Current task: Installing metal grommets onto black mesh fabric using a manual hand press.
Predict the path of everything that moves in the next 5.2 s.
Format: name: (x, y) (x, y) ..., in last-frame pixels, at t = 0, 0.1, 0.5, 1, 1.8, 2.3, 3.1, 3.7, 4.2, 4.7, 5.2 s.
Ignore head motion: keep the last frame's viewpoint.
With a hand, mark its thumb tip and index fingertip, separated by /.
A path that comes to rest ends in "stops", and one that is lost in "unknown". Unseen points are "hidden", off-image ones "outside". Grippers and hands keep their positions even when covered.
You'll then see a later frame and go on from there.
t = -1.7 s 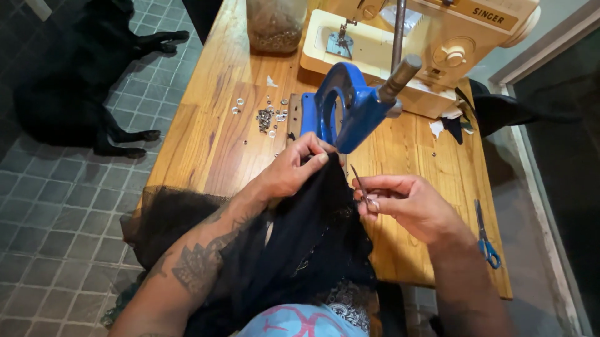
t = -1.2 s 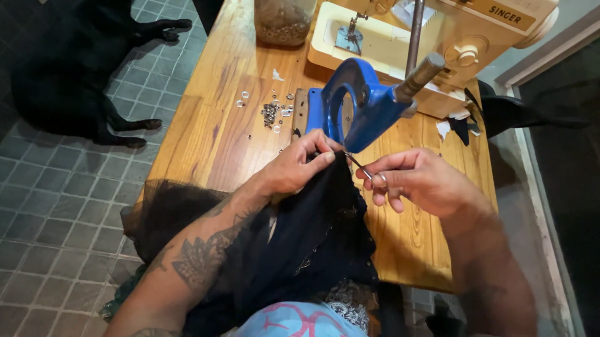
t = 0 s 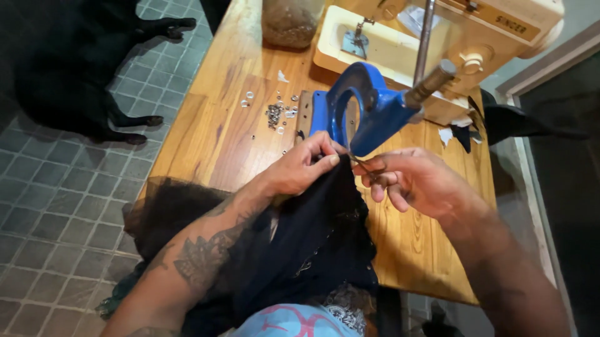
small silver scissors: (366, 168) (365, 165) (364, 163) (365, 171) (364, 167) (356, 181) (366, 189) (362, 209) (358, 214) (365, 210) (369, 198)
right hand: (376, 161)/(361, 169) (378, 159)/(360, 169) (378, 158)/(364, 170) (378, 176)/(367, 180) (375, 170)/(363, 172) (359, 195)/(353, 180) (366, 192)/(360, 177) (358, 168)/(356, 165) (355, 174)/(353, 172) (357, 178)/(354, 167) (345, 172)/(350, 168)

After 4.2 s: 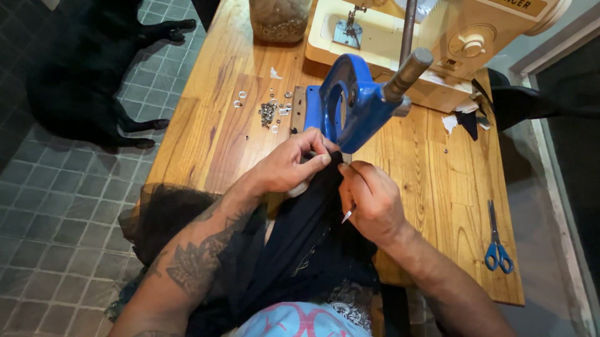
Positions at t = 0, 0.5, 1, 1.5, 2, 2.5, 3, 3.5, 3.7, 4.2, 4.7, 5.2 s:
black mesh fabric garment: (289, 242) (289, 241) (290, 242) (288, 246) (288, 251) (287, 251) (286, 256) (286, 253) stops
small silver scissors: (349, 213) (356, 209) (361, 196) hidden hidden hidden hidden hidden hidden hidden hidden hidden
left hand: (328, 161)/(325, 160) (328, 167)/(324, 163) (331, 166)/(326, 162) (336, 172)/(330, 171) (339, 184)/(339, 179) (338, 191)/(339, 182) (340, 199)/(341, 191) (333, 166)/(331, 163) (331, 160)/(327, 160) (324, 164)/(324, 163) (327, 165)/(324, 165) (325, 159)/(324, 159)
right hand: (344, 172)/(342, 170) (347, 176)/(343, 165) (335, 170)/(340, 166) (337, 181)/(343, 173) (345, 188)/(348, 181) (343, 193)/(348, 185) (344, 196)/(347, 195) (343, 165)/(341, 167) (342, 155)/(344, 162) (344, 164)/(345, 164) (333, 170)/(341, 159) (341, 160)/(346, 154)

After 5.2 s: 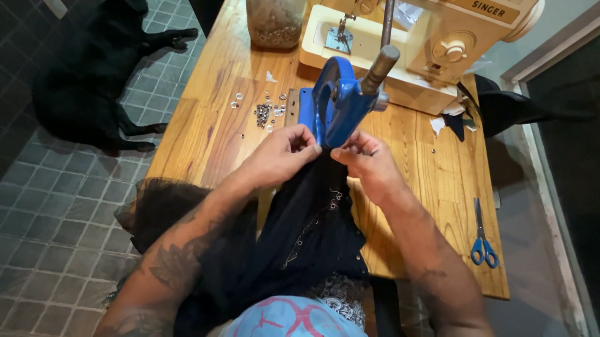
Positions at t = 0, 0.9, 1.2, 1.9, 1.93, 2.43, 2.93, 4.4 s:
black mesh fabric garment: (281, 239) (285, 257) (305, 246) (270, 230) (268, 231) (270, 227) (264, 227) (257, 234)
small silver scissors: hidden (359, 184) (359, 181) (359, 177) (361, 177) (352, 183) (345, 190) hidden
hand press lever with blue grip: (388, 17) (388, 17) (388, 17) (388, 17) (388, 17) (388, 17) (388, 17) (433, 5)
left hand: (316, 153)/(315, 154) (302, 241)/(277, 217) (304, 240)/(289, 241) (319, 159)/(313, 142) (323, 157)/(319, 143) (324, 153)/(323, 140) (321, 152)/(321, 142) (320, 155)/(322, 147)
right hand: (331, 153)/(336, 148) (346, 154)/(328, 150) (348, 158)/(330, 149) (341, 156)/(327, 149) (339, 156)/(327, 148) (329, 158)/(327, 144) (327, 158)/(326, 150) outside

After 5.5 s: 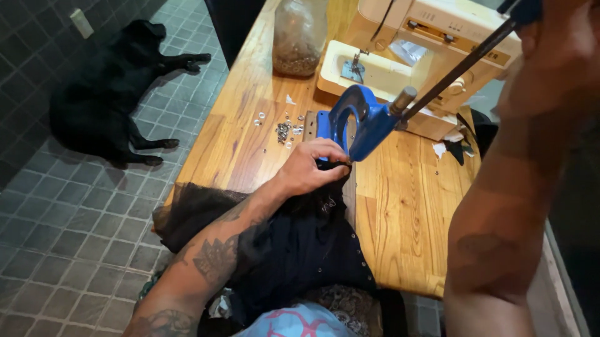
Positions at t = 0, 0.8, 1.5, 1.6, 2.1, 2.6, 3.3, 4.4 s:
black mesh fabric garment: (286, 243) (293, 247) (311, 222) (312, 222) (309, 224) (306, 224) (303, 225) (297, 231)
hand press lever with blue grip: (464, 66) (544, 108) (529, 159) (524, 167) (509, 182) (538, 161) (417, 48) (417, 48)
left hand: (348, 170)/(348, 162) (348, 173)/(346, 162) (347, 175)/(346, 164) (347, 175)/(346, 165) (347, 174)/(346, 165) (347, 174)/(346, 166) (351, 174)/(349, 163) (334, 146)/(334, 159)
right hand: outside (587, 103)/outside (588, 201)/(534, 173) (574, 213)/(525, 184) (540, 244)/(513, 204) (567, 215)/(543, 162) (442, 51)/(441, 39) (355, 172)/(351, 162)

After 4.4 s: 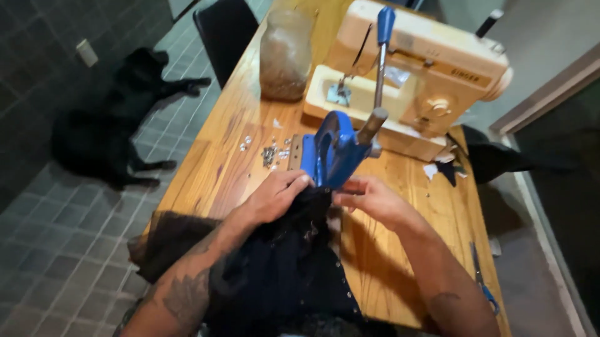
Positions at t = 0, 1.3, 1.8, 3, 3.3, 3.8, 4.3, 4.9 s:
black mesh fabric garment: (272, 267) (278, 275) (280, 283) (278, 284) (279, 295) (277, 293) (273, 297) (274, 289)
left hand: (308, 177)/(310, 190) (267, 213)/(268, 203) (281, 236)/(277, 220) (251, 220)/(259, 215) (308, 241)/(320, 221) (331, 253)/(329, 240) (325, 253)/(324, 242) (246, 180)/(247, 168)
right hand: (332, 202)/(329, 192) (360, 226)/(367, 219) (361, 219)/(361, 211) (360, 219)/(359, 214) (343, 242)/(344, 236) (341, 252)/(344, 243) (331, 252)/(343, 245) (317, 243)/(324, 237)

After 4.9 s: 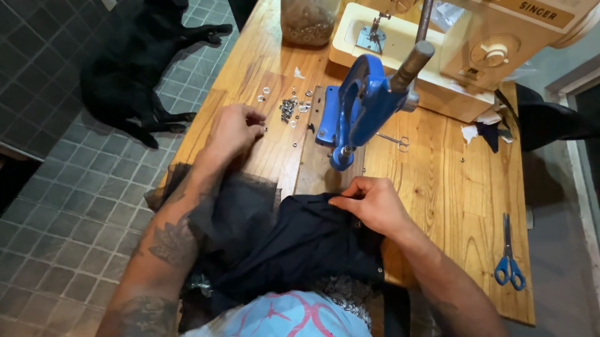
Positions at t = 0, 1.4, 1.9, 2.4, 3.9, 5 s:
black mesh fabric garment: (286, 243) (289, 242) (288, 244) (293, 241) (285, 227) (289, 219)
small metal grommet: (265, 129) (351, 148) (348, 149) (344, 152) (344, 152) hidden
left hand: (263, 132)/(264, 120) (347, 148)/(348, 146) (347, 148)/(350, 145) (337, 139)/(331, 145) (332, 190)/(333, 184) (338, 151)/(337, 152)
right hand: (333, 202)/(341, 196) (330, 205)/(337, 198) (330, 206)/(336, 198) (331, 205)/(338, 199) (358, 185)/(363, 186) (347, 147)/(360, 155)

